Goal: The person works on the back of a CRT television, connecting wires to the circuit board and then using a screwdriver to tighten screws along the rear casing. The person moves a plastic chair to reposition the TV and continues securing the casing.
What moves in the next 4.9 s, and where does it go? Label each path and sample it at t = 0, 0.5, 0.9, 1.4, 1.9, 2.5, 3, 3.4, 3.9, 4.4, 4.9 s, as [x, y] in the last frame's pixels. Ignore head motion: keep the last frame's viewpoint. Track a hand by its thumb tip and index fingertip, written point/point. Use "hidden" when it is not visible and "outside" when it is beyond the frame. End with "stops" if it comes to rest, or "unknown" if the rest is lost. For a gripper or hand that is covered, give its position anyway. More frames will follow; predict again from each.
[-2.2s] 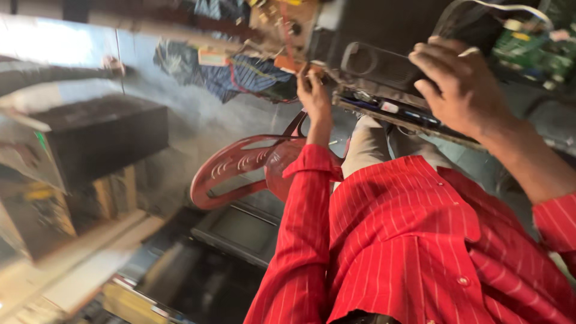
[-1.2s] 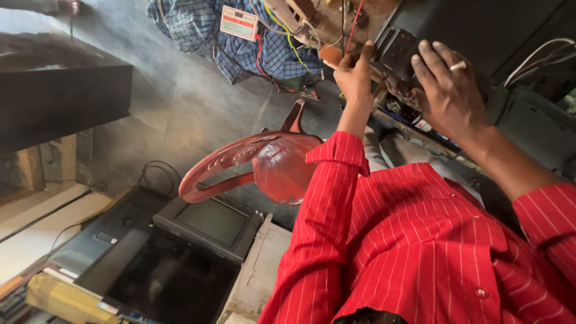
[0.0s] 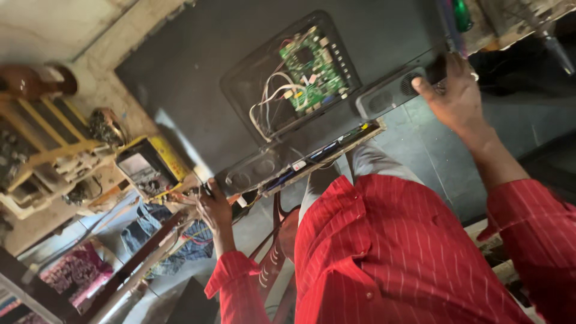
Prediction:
green-handled screwdriver with yellow shaft: [460, 13] [460, 13] outside [507, 8] [561, 71] [565, 89] [549, 114] [547, 112] [530, 102] [530, 94] [520, 75]
black flat-screen TV with exposed circuit board: [288, 76] [304, 55] [322, 43] stops
left hand: [212, 179]/[210, 185] [192, 174]/[193, 171] [322, 103]/[319, 96] [447, 59]/[447, 53] [478, 38]/[474, 49] [476, 51]/[477, 57] [464, 79]/[470, 81] [466, 76]/[469, 76] [465, 77]/[469, 71] [467, 76]/[471, 69] [494, 83]/[494, 83]
right hand: [415, 85]/[446, 57] [441, 66]/[459, 51] outside outside outside outside outside outside [567, 90]/outside [562, 82]/[568, 67] [554, 60]/[570, 41]

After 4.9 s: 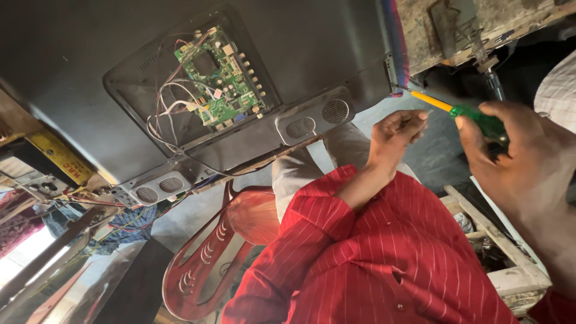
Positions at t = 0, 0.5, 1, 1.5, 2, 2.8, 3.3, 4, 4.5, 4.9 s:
green-handled screwdriver with yellow shaft: [452, 110] [448, 112] [440, 116] [431, 120] [449, 91] [476, 54] [473, 51] [439, 71] [440, 66] [430, 80]
left hand: [422, 117]/[424, 115] [429, 112]/[425, 94] [420, 117]/[417, 103] [387, 92]/[394, 88] [376, 103]/[383, 96] [402, 92]/[399, 93] [406, 84]/[400, 85] stops
right hand: [466, 128]/[487, 110] [470, 125]/[482, 114] [458, 129]/[467, 119] [440, 126]/[458, 111] [464, 101]/[462, 89] [470, 74]/[454, 53] [469, 70]/[449, 50] [492, 76]/[455, 69] [508, 68]/[467, 62] [489, 75]/[473, 63]

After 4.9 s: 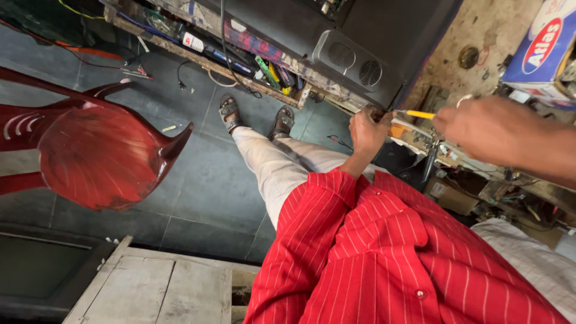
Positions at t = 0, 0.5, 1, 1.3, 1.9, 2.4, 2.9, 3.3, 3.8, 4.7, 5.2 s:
green-handled screwdriver with yellow shaft: [420, 114] [423, 113] [420, 113] [448, 112] [435, 113] [446, 115] [423, 112] [433, 114] [419, 116] [452, 111] [457, 116]
left hand: [393, 113]/[383, 114] [394, 113]/[383, 115] [394, 113]/[382, 116] [393, 113]/[383, 116] [390, 115]/[383, 115] [387, 117]/[383, 114] [361, 102]/[390, 112] [376, 109]/[388, 110] [386, 107]/[392, 107] [433, 120]/[444, 110] [437, 122]/[447, 114]
right hand: [459, 130]/[450, 120] [462, 127]/[445, 114] [452, 126]/[432, 108] [446, 125]/[443, 114] [451, 118]/[441, 105] [454, 119]/[444, 108] [450, 122]/[435, 112] [448, 124]/[442, 104] [442, 132]/[436, 119] [463, 137]/[467, 107] [450, 135]/[462, 119]

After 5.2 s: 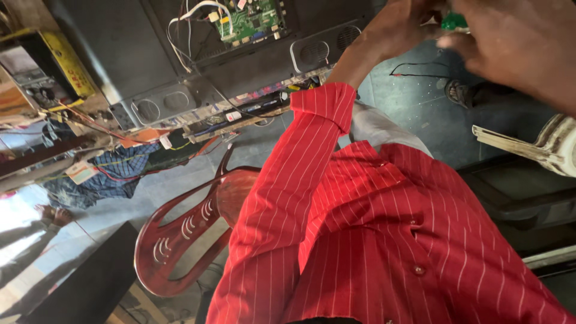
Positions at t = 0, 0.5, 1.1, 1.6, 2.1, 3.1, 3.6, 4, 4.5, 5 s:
green-handled screwdriver with yellow shaft: [452, 21] [438, 23] [424, 19] [434, 14] [462, 3] outside outside outside outside outside
left hand: [450, 25]/[457, 7] [445, 38]/[440, 17] [441, 37]/[432, 13] [436, 38]/[435, 24] [401, 40]/[414, 29] outside outside outside outside outside
right hand: [457, 43]/[459, 19] [439, 44]/[442, 22] [447, 51]/[451, 29] [450, 36]/[448, 23] [466, 19]/outside outside unknown

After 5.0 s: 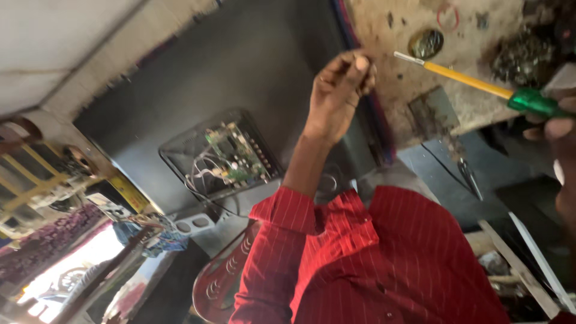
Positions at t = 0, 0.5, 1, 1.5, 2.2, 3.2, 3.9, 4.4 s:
green-handled screwdriver with yellow shaft: [510, 95] [443, 238] [435, 241] [418, 216] [402, 204] [392, 198] [405, 191] [398, 186]
left hand: [359, 65]/[366, 64] [370, 170]/[379, 174] [373, 167]/[384, 169] [385, 160]/[394, 156] [392, 156]/[407, 150] [395, 156]/[409, 168] [407, 159]/[408, 179] [396, 158]/[410, 169]
right hand: [551, 132]/[546, 133] [464, 263]/[473, 253] [455, 269]/[463, 260] [432, 238]/[439, 234] [421, 225]/[421, 222] [420, 219]/[416, 213] [430, 216]/[437, 204] [428, 207]/[434, 201]

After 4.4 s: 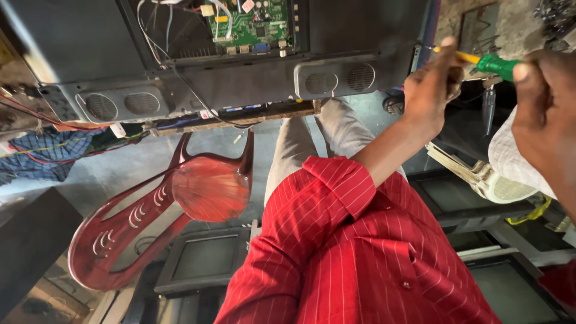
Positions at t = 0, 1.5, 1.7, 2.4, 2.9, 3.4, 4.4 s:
green-handled screwdriver with yellow shaft: [481, 61] [482, 62] [484, 117] [485, 132] [479, 120] [479, 116] [478, 105]
left hand: [456, 49]/[463, 66] [408, 93]/[413, 94] [404, 85]/[409, 90] [407, 84]/[415, 84] [412, 83]/[420, 78] [414, 81]/[422, 76] [460, 109]/[469, 94]
right hand: [521, 81]/[524, 77] [487, 86]/[501, 75] [491, 137]/[496, 126] [490, 146]/[516, 144] [479, 134]/[516, 134] [480, 132]/[515, 128] [493, 127]/[518, 114]

